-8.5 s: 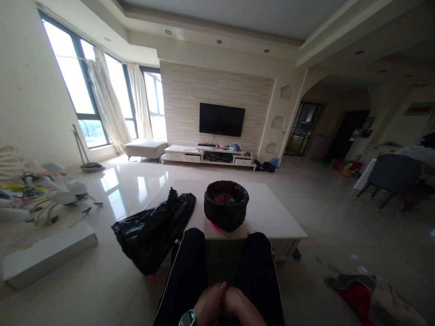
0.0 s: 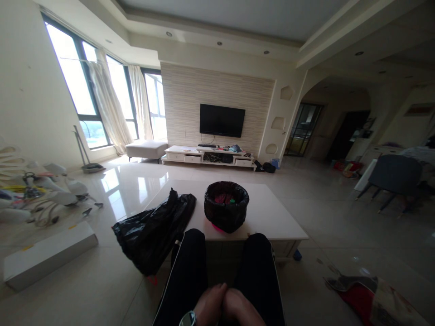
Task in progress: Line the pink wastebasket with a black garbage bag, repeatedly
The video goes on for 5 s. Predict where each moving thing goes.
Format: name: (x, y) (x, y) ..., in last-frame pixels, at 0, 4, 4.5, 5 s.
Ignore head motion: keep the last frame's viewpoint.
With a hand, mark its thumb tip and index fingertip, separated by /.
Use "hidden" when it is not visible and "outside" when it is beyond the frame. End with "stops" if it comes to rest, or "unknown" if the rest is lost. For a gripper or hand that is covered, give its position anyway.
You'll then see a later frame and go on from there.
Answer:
left hand: (215, 302)/(216, 288) (222, 308)/(229, 288) (223, 308)/(230, 289) (223, 303)/(231, 293)

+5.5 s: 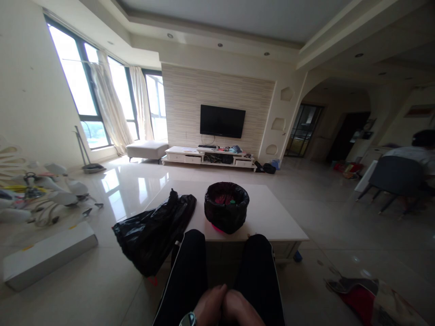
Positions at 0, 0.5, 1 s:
left hand: (225, 309)/(232, 290) (222, 307)/(231, 291) (217, 293)/(224, 266)
right hand: (213, 316)/(213, 316) (211, 307)/(213, 304) (221, 272)/(221, 273)

